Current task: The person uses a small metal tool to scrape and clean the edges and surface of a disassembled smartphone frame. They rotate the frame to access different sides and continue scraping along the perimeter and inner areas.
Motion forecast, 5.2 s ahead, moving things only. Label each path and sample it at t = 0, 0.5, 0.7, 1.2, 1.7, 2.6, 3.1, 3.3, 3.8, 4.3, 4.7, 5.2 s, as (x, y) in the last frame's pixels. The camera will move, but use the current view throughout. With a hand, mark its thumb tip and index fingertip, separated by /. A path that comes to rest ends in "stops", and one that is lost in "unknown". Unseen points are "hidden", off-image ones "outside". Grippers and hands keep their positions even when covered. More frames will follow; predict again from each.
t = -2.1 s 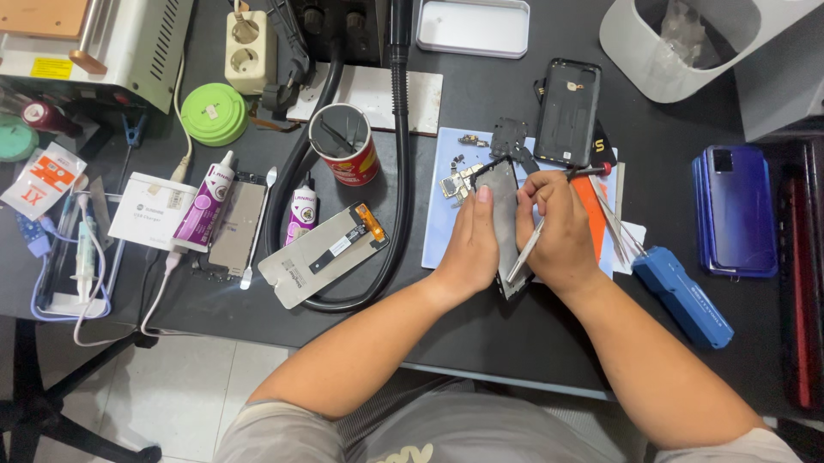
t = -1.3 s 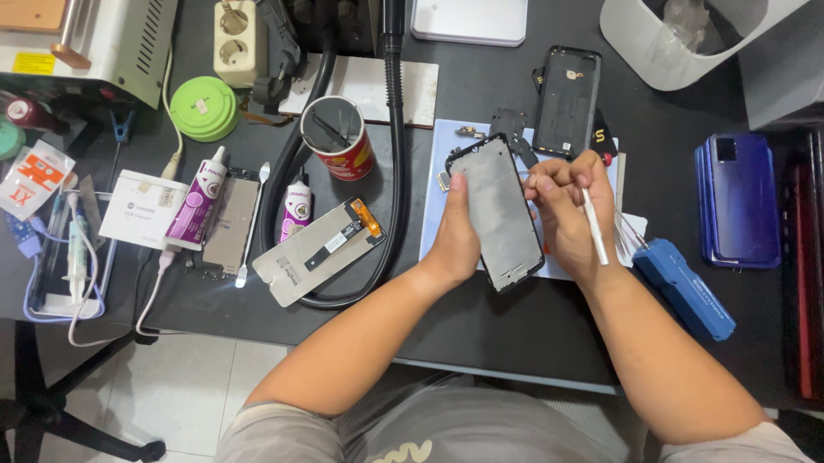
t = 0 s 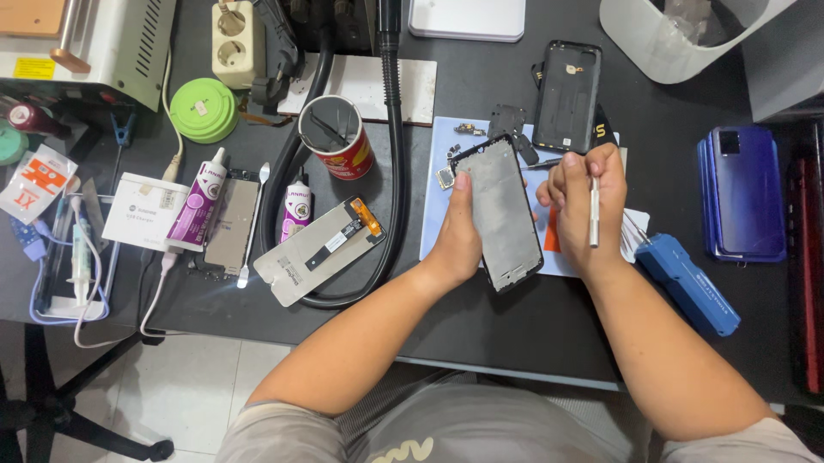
slim silver scraping knife: (595, 206) (618, 215) (593, 225) (576, 225) (562, 235) (550, 239) (550, 240) (548, 232) stops
left hand: (455, 171)/(520, 183) (453, 170)/(516, 181) (444, 166)/(509, 172) (446, 163)/(509, 161) (450, 168)/(506, 166) (456, 175)/(505, 175) (458, 175)/(505, 173) (462, 178)/(508, 175) stops
right hand: (569, 154)/(587, 167) (642, 175)/(597, 170) (551, 184)/(567, 178) (535, 189)/(547, 187) (524, 199)/(536, 193) (515, 200)/(527, 198) (517, 200)/(530, 201) (517, 196)/(528, 191) stops

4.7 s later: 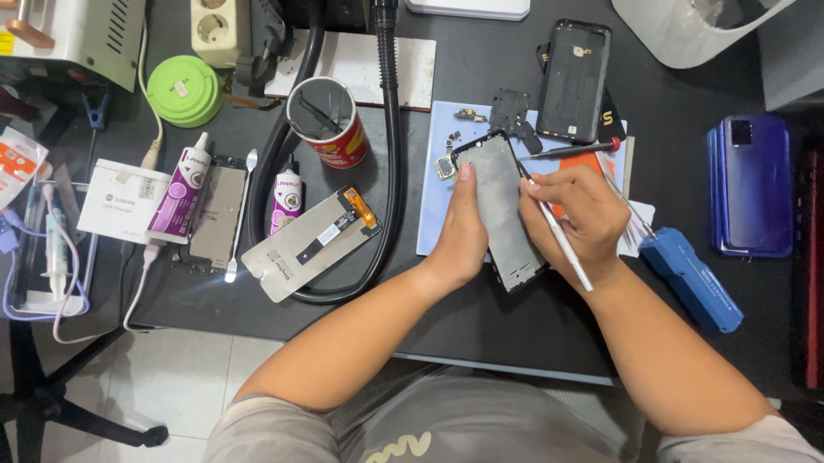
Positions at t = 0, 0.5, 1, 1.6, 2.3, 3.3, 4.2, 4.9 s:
slim silver scraping knife: (555, 228) (555, 227) (557, 229) (559, 227) (631, 220) (591, 222) (584, 220) (582, 218)
left hand: (464, 169)/(512, 167) (464, 169)/(513, 168) (462, 167)/(516, 169) (466, 170)/(517, 171) (462, 170)/(525, 173) (489, 181)/(524, 180) (489, 180)/(523, 178) (472, 169)/(524, 174)
right hand: (520, 187)/(535, 186) (522, 186)/(534, 185) (523, 188)/(536, 187) (525, 185)/(536, 183) (615, 142)/(585, 142) (534, 173)/(573, 184) (532, 167)/(570, 181) (529, 176)/(569, 183)

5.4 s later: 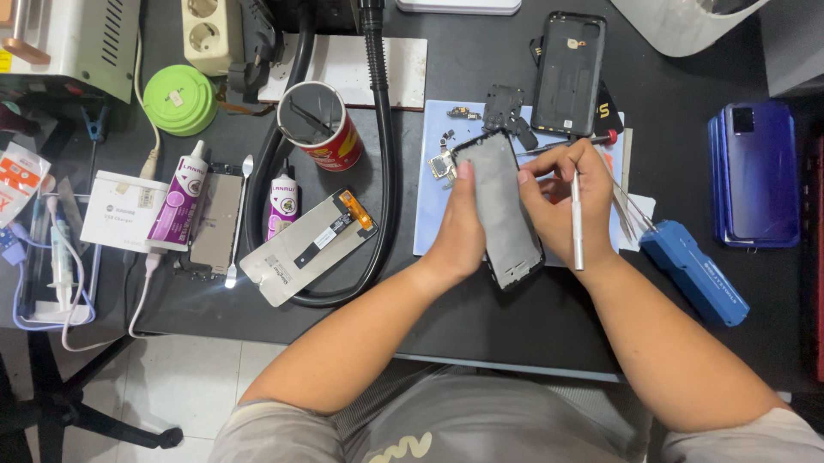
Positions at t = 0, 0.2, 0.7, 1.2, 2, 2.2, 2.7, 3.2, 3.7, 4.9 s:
black smartphone frame with gray plate: (500, 210) (496, 207) (506, 213) (508, 214) (506, 209) (510, 214) (514, 215) (507, 218) (501, 211) (493, 194)
slim silver scraping knife: (575, 213) (583, 217) (580, 215) (576, 214) (571, 211) (570, 207) (564, 207) (557, 214) (556, 206) (557, 207)
left hand: (461, 165)/(515, 166) (450, 156)/(513, 164) (469, 170)/(521, 169) (481, 177)/(517, 182) (479, 172)/(517, 179) (483, 173)/(520, 173) (488, 167)/(521, 170) (482, 170)/(521, 176) (470, 163)/(514, 165) (455, 161)/(506, 161)
right hand: (522, 174)/(561, 177) (529, 173)/(563, 175) (529, 162)/(569, 175) (527, 161)/(565, 176) (524, 164)/(563, 173) (527, 154)/(563, 173) (529, 159)/(570, 174) (529, 169)/(566, 179) (522, 163)/(559, 172) (519, 174)/(555, 174)

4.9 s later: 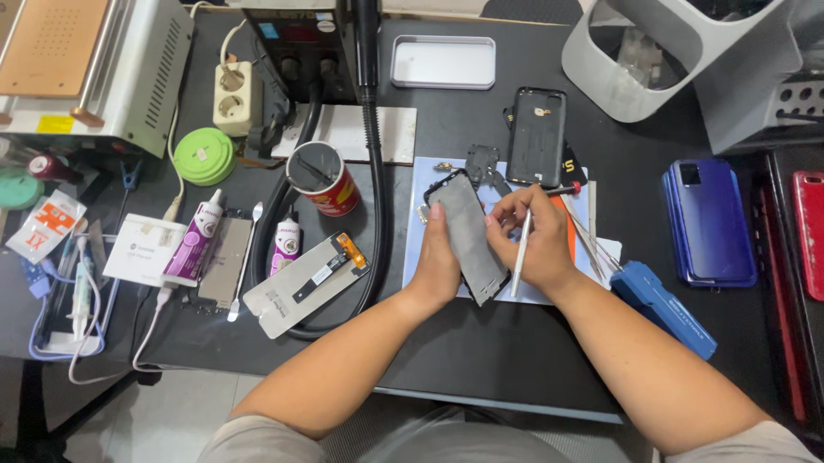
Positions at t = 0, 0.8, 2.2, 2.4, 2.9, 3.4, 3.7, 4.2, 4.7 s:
black smartphone frame with gray plate: (467, 237) (462, 234) (479, 252) (481, 253) (486, 256) stops
slim silver scraping knife: (523, 247) (514, 257) (558, 228) (558, 228) (555, 228) (558, 230) (560, 226) (559, 230) (555, 235)
left hand: (433, 208)/(480, 209) (425, 200)/(475, 204) (444, 199)/(507, 210) (445, 199)/(506, 209) (453, 207)/(511, 222) (457, 213)/(512, 227) (449, 205)/(512, 230) stops
right hand: (489, 219)/(518, 217) (485, 220)/(517, 224) (509, 202)/(517, 196) (508, 199)/(517, 196) (505, 202)/(514, 197) (510, 200)/(518, 201) (510, 202)/(517, 205) stops

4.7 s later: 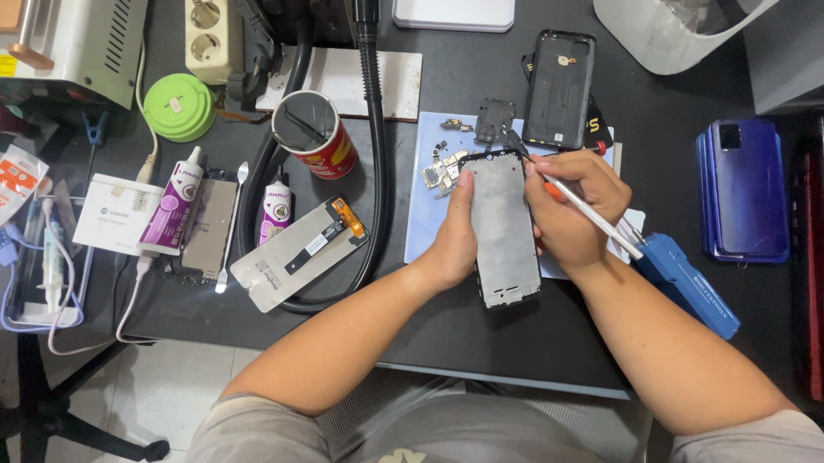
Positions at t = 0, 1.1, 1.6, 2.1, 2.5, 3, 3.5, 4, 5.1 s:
slim silver scraping knife: (583, 207) (595, 195) (607, 195) (586, 206) (558, 212) (561, 212) (566, 208) (564, 207) (581, 206)
left hand: (460, 169)/(531, 191) (460, 164)/(533, 204) (460, 169)/(534, 188) (471, 171)/(525, 205) (479, 170)/(522, 204) (481, 174)/(525, 199) (472, 167)/(528, 210) (468, 164)/(531, 200) (475, 167)/(527, 199)
right hand: (528, 172)/(538, 170) (536, 168)/(546, 166) (603, 158)/(574, 135) (526, 166)/(529, 152) (526, 160)/(532, 162) (531, 157)/(539, 161) (534, 160)/(540, 164) (531, 161)/(539, 163) (528, 167)/(536, 158)

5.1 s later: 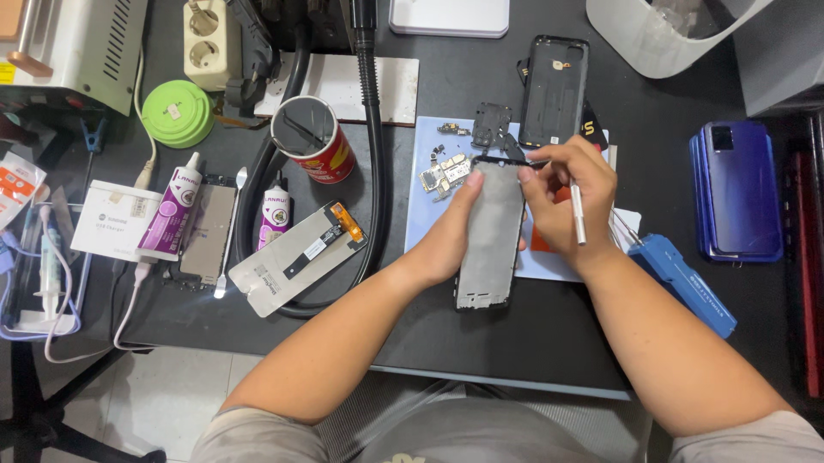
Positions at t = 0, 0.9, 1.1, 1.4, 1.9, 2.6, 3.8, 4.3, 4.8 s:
slim silver scraping knife: (577, 207) (547, 212) (542, 214) (545, 211) (561, 226) (587, 188) (567, 211) stops
left hand: (471, 169)/(523, 201) (476, 170)/(521, 206) (476, 171)/(521, 205) (472, 169)/(522, 204) (468, 166)/(522, 211) (451, 154)/(524, 182) (454, 161)/(520, 184) stops
right hand: (524, 169)/(531, 160) (526, 162)/(535, 165) (526, 163)/(537, 167) (524, 166)/(535, 166) (552, 170)/(552, 188) (548, 155)/(561, 152) (523, 178)/(539, 179) (524, 178)/(538, 178) (521, 183)/(533, 184)

